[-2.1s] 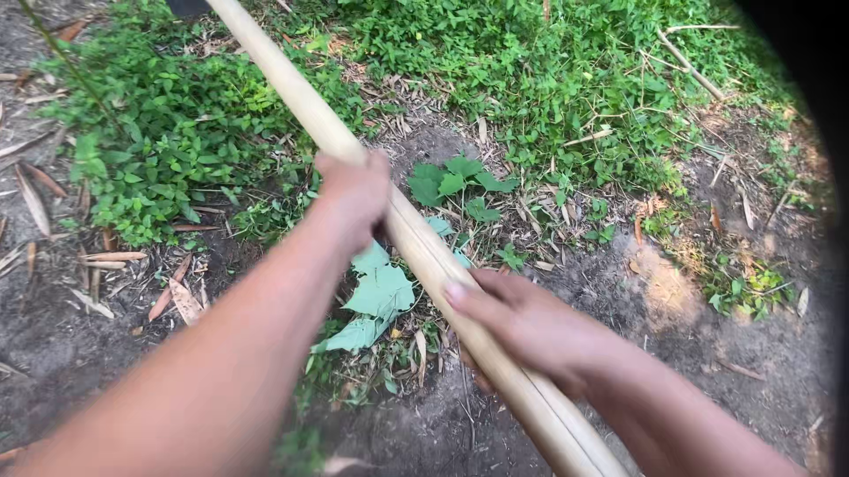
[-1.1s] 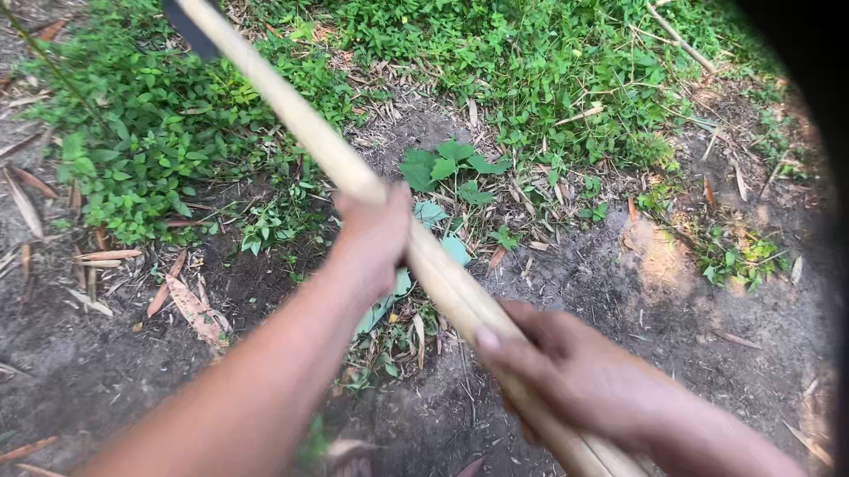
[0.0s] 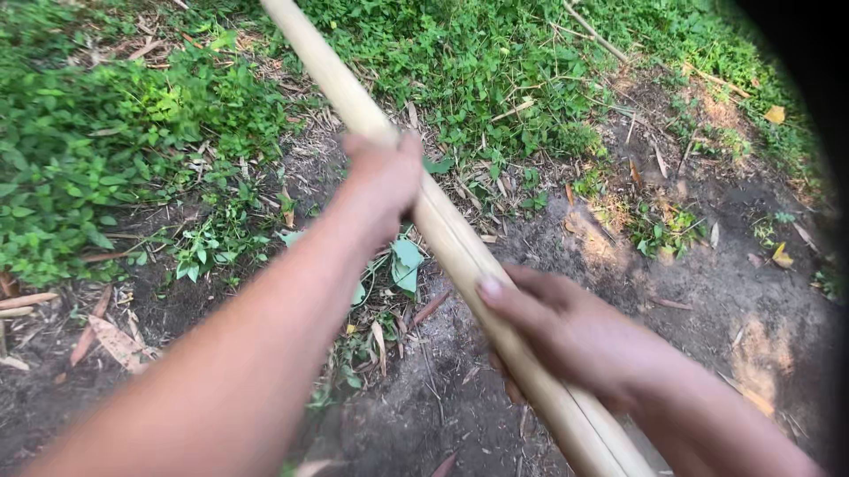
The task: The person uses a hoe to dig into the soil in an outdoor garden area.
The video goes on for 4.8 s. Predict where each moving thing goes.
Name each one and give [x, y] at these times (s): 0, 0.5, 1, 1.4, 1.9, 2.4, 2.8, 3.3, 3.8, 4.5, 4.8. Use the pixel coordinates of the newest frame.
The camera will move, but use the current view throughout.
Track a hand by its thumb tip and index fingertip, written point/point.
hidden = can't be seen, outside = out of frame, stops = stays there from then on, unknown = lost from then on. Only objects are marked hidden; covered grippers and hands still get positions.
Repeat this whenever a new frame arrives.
hoe with a bamboo handle: [385, 148] [345, 269] [374, 208] [334, 120] [399, 309] [337, 132] [390, 298] [354, 184] [360, 319] [311, 237] [338, 321]
left hand: [413, 136]/[373, 137] [390, 275]/[370, 281] [407, 203]/[374, 213] [349, 106]/[321, 117] [438, 310]/[416, 320] [362, 125]/[336, 137] [421, 314]/[400, 327] [382, 176]/[357, 190] [395, 318]/[397, 328] [341, 223]/[338, 236] [372, 311]/[364, 320]
right hand: [476, 286]/[477, 298] [444, 384]/[457, 399] [495, 361]/[510, 344] [407, 238]/[415, 248] [520, 452]/[537, 449] [414, 247]/[432, 255] [507, 426]/[524, 419] [454, 317]/[468, 318] [482, 445]/[491, 430] [441, 394]/[439, 382] [465, 462]/[471, 442]

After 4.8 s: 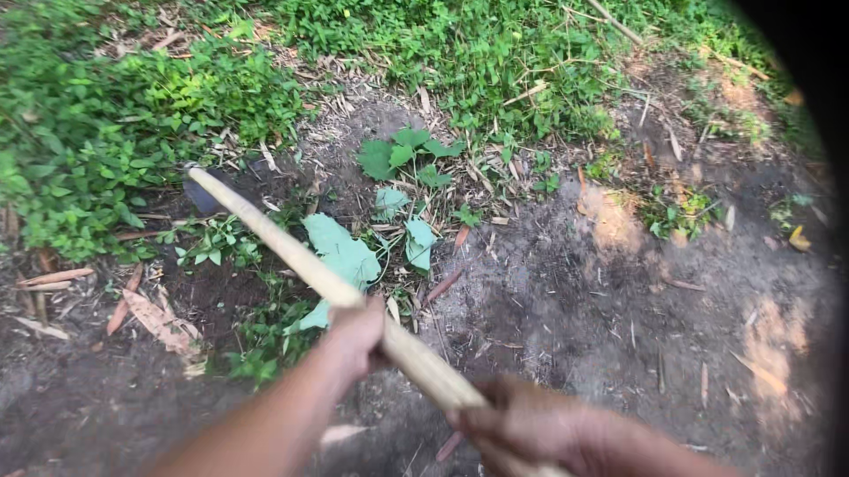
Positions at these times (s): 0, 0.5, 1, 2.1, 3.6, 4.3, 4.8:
hoe with a bamboo handle: [342, 295] [370, 335] [398, 368] [445, 353] [300, 276] [296, 357] [302, 356]
left hand: [375, 292]/[368, 303] [408, 333]/[411, 351] [449, 369]/[437, 380] [491, 368]/[488, 372] [334, 264]/[335, 274] [336, 336]/[343, 348] [341, 335]/[344, 345]
right hand: [452, 412]/[462, 405] outside/[505, 462] unknown

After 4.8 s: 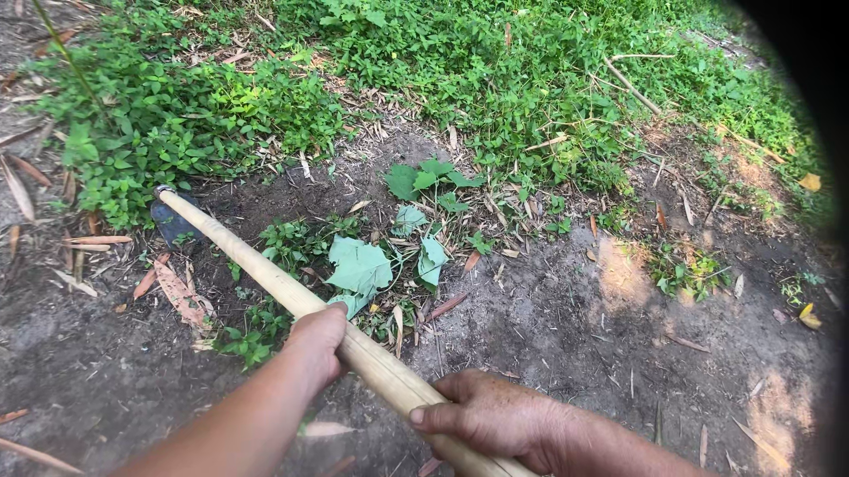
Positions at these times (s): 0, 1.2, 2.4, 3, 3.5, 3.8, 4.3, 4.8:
hoe with a bamboo handle: [308, 307] [306, 288] [343, 282] [304, 271] [255, 158] [228, 115] [326, 267] [249, 167]
left hand: [343, 302]/[344, 314] [347, 285]/[357, 300] [380, 279]/[404, 298] [335, 277]/[336, 289] [293, 157]/[295, 172] [260, 116]/[244, 132] [361, 261]/[335, 277] [276, 168]/[251, 186]
right hand: [415, 418]/[422, 426] [368, 357]/[353, 320] [415, 338]/[399, 296] [413, 357]/[392, 312] [373, 280]/[368, 219] [312, 204]/[316, 171] [430, 344]/[430, 315] [327, 235]/[329, 210]

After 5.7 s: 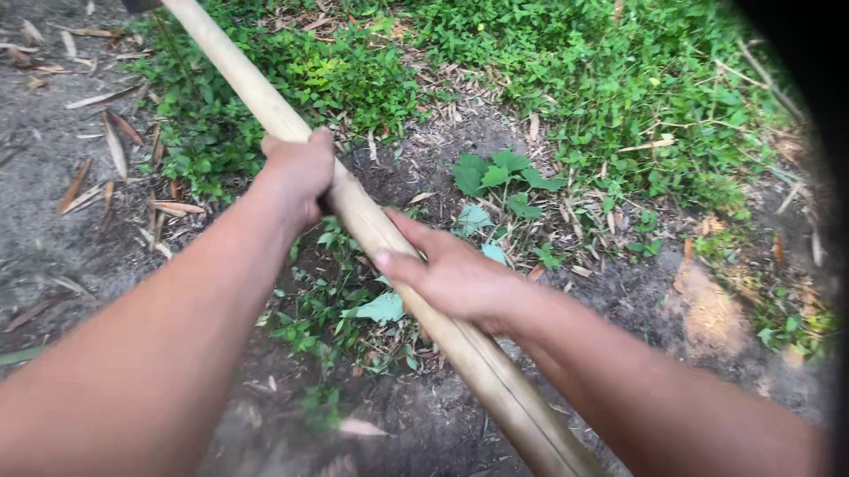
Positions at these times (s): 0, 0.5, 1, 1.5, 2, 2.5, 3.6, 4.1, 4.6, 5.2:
hoe with a bamboo handle: [295, 138] [340, 301] [293, 139] [397, 306] [303, 246] [390, 388] [446, 416] [440, 442] [436, 401] [457, 370]
left hand: [328, 137]/[294, 145] [375, 292]/[351, 305] [335, 143]/[322, 158] [435, 300]/[407, 311] [342, 233]/[339, 246] [431, 379]/[394, 380] [479, 390]/[463, 398] [478, 423]/[447, 427] [469, 394]/[456, 394] [491, 367]/[498, 381]
right hand: [382, 266]/[392, 216] [427, 414]/[435, 362] [371, 253]/[383, 217] [510, 473]/[490, 399] [391, 373]/[380, 321] outside outside outside outside outside

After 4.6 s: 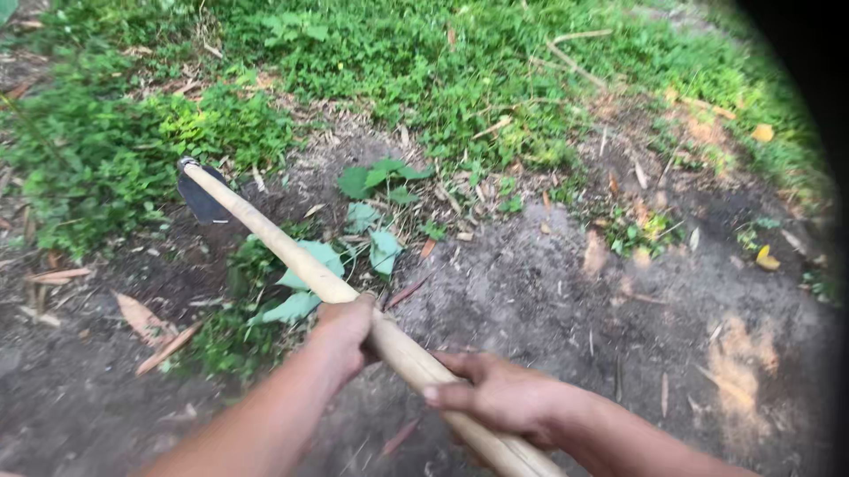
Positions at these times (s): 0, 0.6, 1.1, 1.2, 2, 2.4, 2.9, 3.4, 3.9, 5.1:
hoe with a bamboo handle: [338, 294] [368, 293] [372, 187] [384, 163] [431, 177] [431, 166] [415, 171] [414, 168] [413, 170] [395, 144]
left hand: [371, 296]/[366, 306] [403, 296]/[413, 308] [403, 197]/[409, 208] [412, 174]/[421, 185] [469, 211]/[475, 222] [468, 193]/[472, 206] [432, 171]/[437, 182] [428, 168]/[431, 185] [442, 188]/[445, 199] [410, 155]/[410, 169]
right hand: [425, 399]/[419, 370] [478, 364]/[488, 367] [445, 260]/[459, 268] [441, 229]/[458, 243] [478, 221]/[473, 224] [486, 202]/[482, 213] [483, 209]/[495, 224] [465, 200]/[478, 216] [465, 192]/[465, 207] [448, 169]/[452, 176]

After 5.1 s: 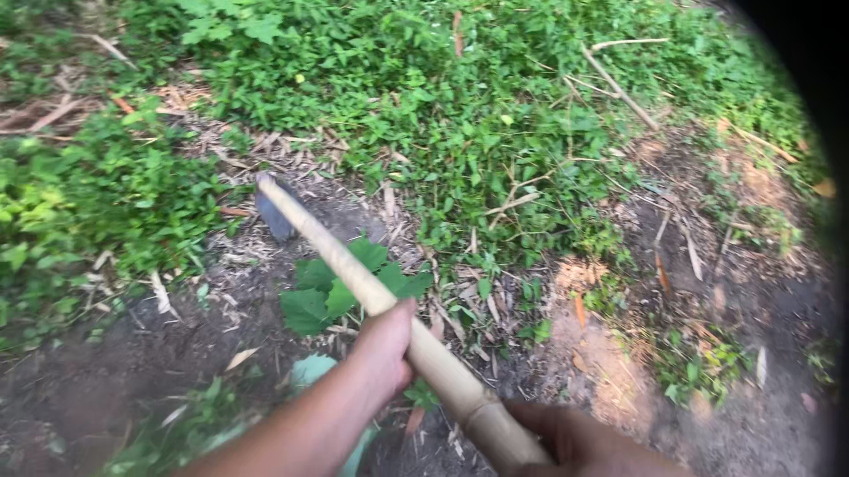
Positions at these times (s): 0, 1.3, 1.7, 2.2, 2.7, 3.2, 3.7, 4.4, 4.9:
hoe with a bamboo handle: [379, 302] [202, 70] [226, 216] [261, 265] [185, 41] [271, 296] [266, 226] [325, 295] [309, 135]
left hand: [404, 297]/[404, 308] [240, 49]/[249, 70] [279, 161]/[285, 178] [300, 251]/[310, 264] [235, 65]/[241, 84] [299, 284]/[309, 296] [300, 205]/[303, 218] [347, 275]/[347, 291] [348, 117]/[332, 128]
right hand: [491, 462]/[487, 409] [331, 190]/[331, 207] [325, 278]/[332, 313] [393, 391]/[399, 376] [290, 156]/[293, 176] [387, 379]/[413, 386] [444, 371]/[439, 359] [455, 419]/[468, 421] [447, 293]/[445, 302]

